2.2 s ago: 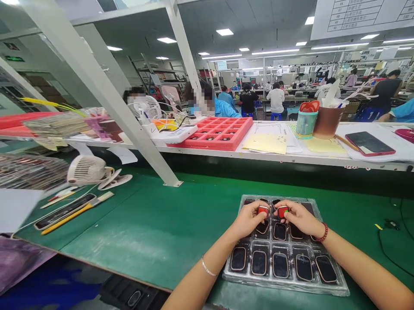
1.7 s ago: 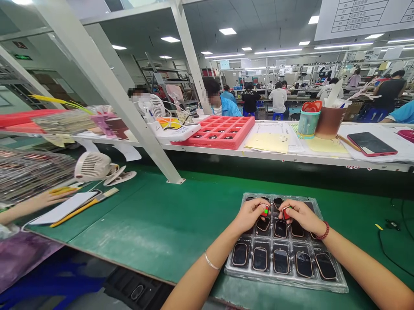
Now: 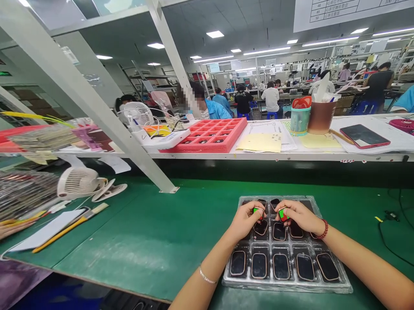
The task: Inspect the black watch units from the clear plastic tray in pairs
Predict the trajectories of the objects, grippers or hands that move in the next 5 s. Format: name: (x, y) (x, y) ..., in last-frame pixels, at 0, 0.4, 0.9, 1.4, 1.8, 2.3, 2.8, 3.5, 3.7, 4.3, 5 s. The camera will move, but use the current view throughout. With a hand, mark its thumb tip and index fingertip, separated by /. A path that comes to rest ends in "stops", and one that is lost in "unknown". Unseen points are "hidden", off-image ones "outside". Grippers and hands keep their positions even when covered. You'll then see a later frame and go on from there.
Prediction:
black smartwatch unit with rose-gold rim: (258, 214) (260, 210) (259, 212) (260, 210) (261, 209) (261, 210) (260, 210) (260, 209) (258, 211) (259, 209) (250, 197)
black smartwatch unit with rose-gold rim: (283, 214) (283, 210) (284, 212) (283, 212) (282, 209) (283, 212) (281, 212) (281, 211) (281, 211) (281, 210) (286, 199)
left hand: (264, 210)/(265, 210) (266, 215)/(266, 207) (265, 217)/(266, 206) (262, 213)/(266, 203) (262, 216)/(266, 201) (264, 217)/(267, 202) (265, 217)/(266, 203) (265, 218)/(265, 198) (263, 215)/(264, 197) (264, 219)/(263, 197) (244, 193)/(259, 197)
right hand: (280, 212)/(276, 213) (279, 215)/(276, 210) (282, 218)/(275, 210) (283, 219)/(274, 209) (285, 218)/(273, 206) (283, 219)/(273, 208) (283, 217)/(271, 208) (282, 220)/(272, 207) (282, 221)/(272, 206) (281, 220)/(272, 203) (286, 205)/(280, 194)

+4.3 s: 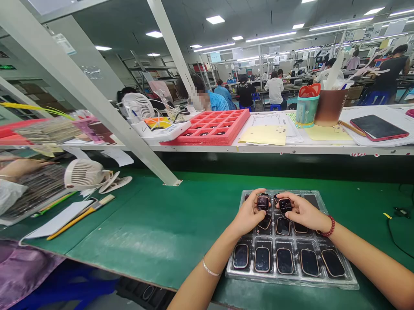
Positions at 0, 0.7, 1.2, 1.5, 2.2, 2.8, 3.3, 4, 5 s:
black smartwatch unit with rose-gold rim: (263, 203) (254, 191) (257, 194) (265, 201) (266, 206) (266, 207) (266, 208) (266, 208) (257, 263)
black smartwatch unit with rose-gold rim: (285, 205) (290, 194) (291, 194) (289, 199) (289, 206) (289, 207) stops
left hand: (268, 213)/(267, 191) (247, 186)/(262, 191) (253, 191)/(264, 196) (270, 212)/(268, 194) (271, 211)/(271, 198) (271, 214)/(273, 200) (271, 210)/(273, 201) (270, 211)/(273, 200) outside
right hand: (285, 215)/(276, 197) (291, 200)/(284, 188) (295, 191)/(283, 199) (286, 209)/(282, 195) (287, 211)/(281, 203) (286, 212)/(279, 206) (286, 215)/(279, 206) (286, 214)/(279, 208) (287, 213)/(279, 204)

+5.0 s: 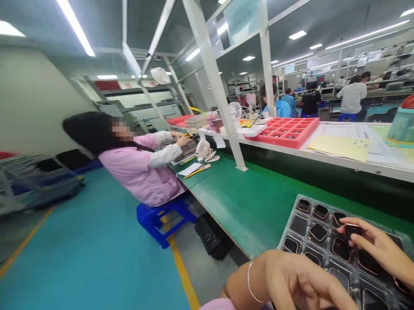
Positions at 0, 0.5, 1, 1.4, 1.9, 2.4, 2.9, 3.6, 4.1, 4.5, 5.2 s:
black smartwatch unit with rose-gold rim: (318, 253) (311, 296) (316, 241) (320, 235) (296, 261) (320, 222) (330, 216) (330, 209) (331, 216) stops
black smartwatch unit with rose-gold rim: (353, 232) (391, 281) outside (347, 239) outside (383, 256) (350, 224) (347, 218) (344, 224) stops
left hand: outside outside/(333, 296) (320, 249)/(322, 228) (326, 246)/(327, 229) (304, 276)/(315, 239) (312, 241)/(320, 215) (335, 221)/(338, 213) (331, 211)/(334, 201) (333, 217)/(334, 205) (334, 217)/(334, 207) (335, 218)/(335, 209)
right hand: (348, 234)/(338, 221) outside/(369, 253) outside/(355, 292) (350, 243)/(338, 224) outside/(381, 256) unknown

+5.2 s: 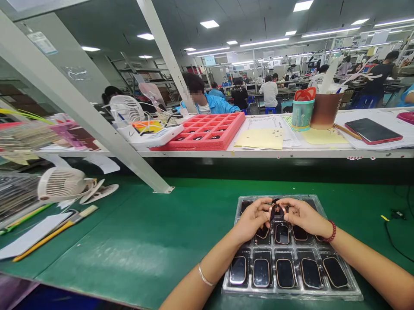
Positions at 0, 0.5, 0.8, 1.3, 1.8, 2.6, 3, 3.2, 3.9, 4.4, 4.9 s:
black smartwatch unit with rose-gold rim: (272, 212) (265, 212) (256, 213) hidden hidden hidden hidden hidden hidden hidden hidden
black smartwatch unit with rose-gold rim: (282, 212) (285, 210) (295, 208) (311, 202) stops
black smartwatch unit with rose-gold rim: (262, 232) (262, 232) (262, 232) (262, 231) (270, 222) (270, 210) (270, 212) (269, 210) (269, 217) stops
black smartwatch unit with rose-gold rim: (282, 234) (282, 234) (282, 234) (282, 234) (289, 207) (288, 208) (288, 210) (287, 210) (292, 215) (287, 206) (287, 211)
left hand: (273, 213)/(273, 202) (270, 215)/(270, 200) (260, 210)/(262, 209) (263, 235)/(266, 225) (277, 221)/(274, 217) (271, 212)/(274, 197) (271, 213)/(272, 197) (271, 212)/(272, 200) (271, 211)/(275, 209) (275, 217)/(276, 207) (275, 216)/(276, 207)
right hand: (282, 216)/(276, 205) (285, 217)/(277, 206) (295, 204)/(291, 202) (289, 226)/(288, 225) (285, 209)/(282, 204) (290, 210)/(282, 199) (290, 212)/(282, 202) (290, 212)/(281, 202) (289, 210)/(283, 210) (290, 208)/(281, 194) (289, 216)/(281, 203)

